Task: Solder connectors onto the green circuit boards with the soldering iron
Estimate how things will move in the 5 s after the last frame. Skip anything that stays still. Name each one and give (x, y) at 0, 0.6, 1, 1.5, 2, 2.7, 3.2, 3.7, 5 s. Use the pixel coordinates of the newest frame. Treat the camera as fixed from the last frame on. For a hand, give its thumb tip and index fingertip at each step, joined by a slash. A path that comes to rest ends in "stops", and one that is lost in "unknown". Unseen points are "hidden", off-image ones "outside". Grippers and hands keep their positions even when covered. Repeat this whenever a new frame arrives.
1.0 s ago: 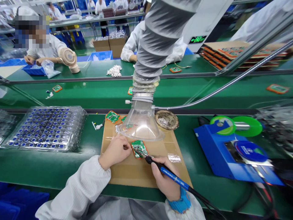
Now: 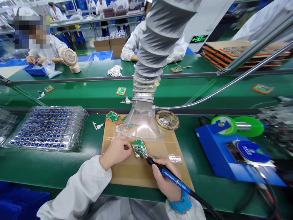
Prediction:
blue and black soldering iron: (169, 174) (205, 165) (192, 161) (184, 163) (181, 159) (183, 158) (144, 161) (147, 162) (149, 167)
green circuit board with orange rim: (140, 149) (138, 150) (129, 156) (119, 93) (61, 98) stops
green circuit board with orange rim: (121, 91) (121, 91) (121, 91) (110, 92) (101, 93) (121, 147) (132, 152) (134, 154) (132, 152)
left hand: (130, 148)/(130, 152) (129, 149)/(129, 152) (122, 148)/(119, 150) (109, 95)/(109, 97) (101, 92)/(99, 93) (114, 150)/(110, 152) (106, 155)/(107, 154) (53, 155)/(57, 154) (131, 162)/(132, 165)
right hand: (153, 163)/(153, 162) (190, 151)/(193, 148) (180, 151)/(183, 147) (175, 154)/(177, 149) (173, 153)/(174, 148) (176, 151)/(177, 146) (140, 158)/(139, 147) (140, 159)/(141, 148) (135, 160)/(138, 153)

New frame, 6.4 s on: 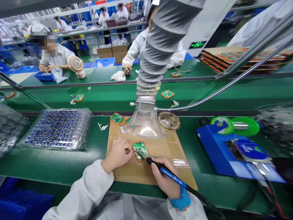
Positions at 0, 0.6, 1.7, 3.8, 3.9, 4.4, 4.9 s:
blue and black soldering iron: (165, 170) (164, 171) (164, 172) (192, 152) (192, 152) (195, 152) (159, 162)
green circuit board with orange rim: (140, 150) (140, 150) (140, 150) (61, 101) stops
green circuit board with orange rim: (168, 94) (168, 94) hidden (128, 97) (127, 99) (127, 150) (138, 152)
left hand: (131, 151)/(130, 154) (130, 151)/(130, 155) (130, 151)/(130, 155) (131, 98)/(128, 99) (126, 97)/(125, 100) (121, 142)/(118, 147) (96, 144)/(97, 146)
right hand: (153, 163)/(153, 163) (153, 162)/(153, 163) (153, 163)/(153, 164) (181, 143)/(185, 138) (181, 143)/(185, 138) (183, 142)/(186, 138) (150, 159)/(153, 148)

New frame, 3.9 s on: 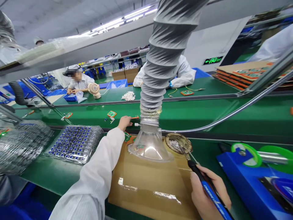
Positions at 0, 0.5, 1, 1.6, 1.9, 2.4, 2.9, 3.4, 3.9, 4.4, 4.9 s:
blue and black soldering iron: (206, 185) (209, 186) (167, 191) (156, 189) (155, 190) (161, 195) (162, 194) (163, 196) (162, 194) (182, 203) (173, 199)
green circuit board with orange rim: (135, 118) (131, 171) (144, 175) (142, 174) (141, 175) (142, 175) (143, 174) (144, 174) (144, 172) (147, 171) (147, 171)
small metal connector: hidden hidden hidden hidden hidden (143, 186) (143, 185) (144, 184) (142, 179) (140, 170) (141, 170)
left hand: (135, 117)/(134, 119) (126, 161)/(123, 166) (103, 161)/(104, 162) (88, 131)/(88, 132) (90, 134)/(92, 134) (144, 189)/(141, 190) (144, 189)/(144, 191) (144, 187)/(146, 190) (140, 177)/(141, 181) (138, 170)/(138, 175) (138, 170)/(138, 175)
right hand: (191, 172)/(197, 167) (192, 170)/(198, 166) (156, 186)/(160, 173) (148, 183)/(149, 170) (149, 181)/(151, 171) (148, 186)/(151, 173) (146, 185)/(151, 175) (147, 185)/(151, 175) (149, 181)/(153, 174) (166, 190)/(165, 188) (159, 188)/(158, 185)

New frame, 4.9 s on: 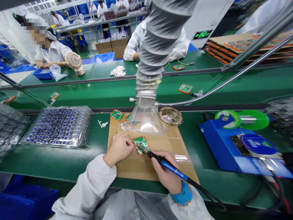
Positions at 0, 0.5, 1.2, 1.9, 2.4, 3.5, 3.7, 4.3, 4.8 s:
blue and black soldering iron: (166, 164) (165, 165) (166, 165) (206, 164) (195, 157) (183, 155) (183, 156) (186, 160) (153, 160)
green circuit board with orange rim: (141, 145) (141, 144) (141, 145) (141, 145) (138, 149) (62, 100) stops
green circuit board with orange rim: (185, 89) (185, 89) (185, 89) (185, 89) (185, 89) hidden hidden (138, 158) (142, 151)
right hand: (153, 157)/(152, 155) (153, 158)/(152, 156) (153, 158)/(153, 156) (187, 150)/(189, 147) (182, 147)/(186, 140) (174, 149)/(176, 145) (175, 150)/(177, 145) (175, 153)/(176, 147) (146, 156)/(145, 145)

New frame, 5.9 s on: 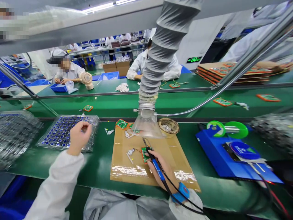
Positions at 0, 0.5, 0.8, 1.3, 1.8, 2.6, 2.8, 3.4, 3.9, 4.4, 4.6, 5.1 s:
blue and black soldering iron: (157, 166) (162, 166) (162, 165) (161, 165) (177, 173) (173, 174) (174, 174) (174, 174) (176, 174) (207, 159) (190, 148) (192, 156)
green circuit board with orange rim: (146, 154) (147, 153) (151, 151) (152, 148) (152, 148) (152, 146) (152, 146) (151, 145) (152, 145) (152, 147) (153, 148) (130, 123)
small metal connector: hidden (147, 162) (147, 162) (146, 158) (143, 154) (143, 153) (143, 153) (143, 154) (143, 154) (142, 154) (142, 154) hidden
left hand: (91, 126)/(90, 127) (152, 166)/(145, 166) (151, 165)/(147, 166) (145, 158)/(145, 162) (140, 154)/(141, 157) (140, 153)/(140, 157) (140, 153)/(141, 157) (140, 154)/(141, 157) (140, 154)/(140, 157) (141, 155)/(140, 157) (139, 157)/(138, 158) (114, 121)/(112, 122)
right hand: (149, 162)/(149, 152) (151, 162)/(153, 155) (150, 161)/(153, 155) (150, 160)/(152, 154) (168, 166)/(166, 165) (162, 166)/(162, 166) (163, 166)/(163, 166) (164, 167)/(164, 167) (164, 166)/(165, 166) (192, 148)/(194, 147) (181, 140)/(183, 137) (180, 146)/(182, 143)

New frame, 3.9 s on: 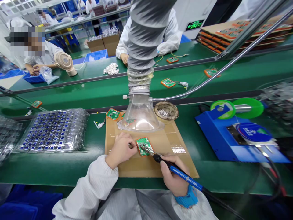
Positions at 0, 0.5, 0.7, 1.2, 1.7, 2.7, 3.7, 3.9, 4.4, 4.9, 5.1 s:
blue and black soldering iron: (173, 168) (211, 149) (189, 137) (191, 145) (191, 145) (151, 158) (155, 162) (150, 162) stops
green circuit board with orange rim: (144, 146) (144, 150) (144, 157) (105, 128) (28, 110) stops
green circuit board with orange rim: (113, 114) (113, 114) (113, 114) (113, 114) (113, 114) (136, 145) stops
small metal connector: hidden hidden hidden hidden hidden hidden (124, 155) (132, 159) (134, 160) (133, 157) (133, 156)
left hand: (134, 147)/(134, 150) (134, 148)/(134, 150) (132, 151)/(132, 152) (100, 115)/(98, 115) (101, 124)/(102, 125) (64, 123)/(68, 121) (125, 155)/(123, 158) (136, 162)/(134, 165) (135, 163)/(137, 169) (132, 158)/(135, 163) (132, 157)/(134, 162)
right hand: (161, 160)/(161, 160) (193, 138)/(194, 136) (179, 129)/(182, 124) (179, 135)/(181, 131) (179, 136)/(181, 132) (143, 155)/(141, 144) (144, 156)/(144, 146) (137, 159)/(140, 149) (136, 162)/(138, 151) (136, 158)/(138, 151) (136, 156)/(138, 150)

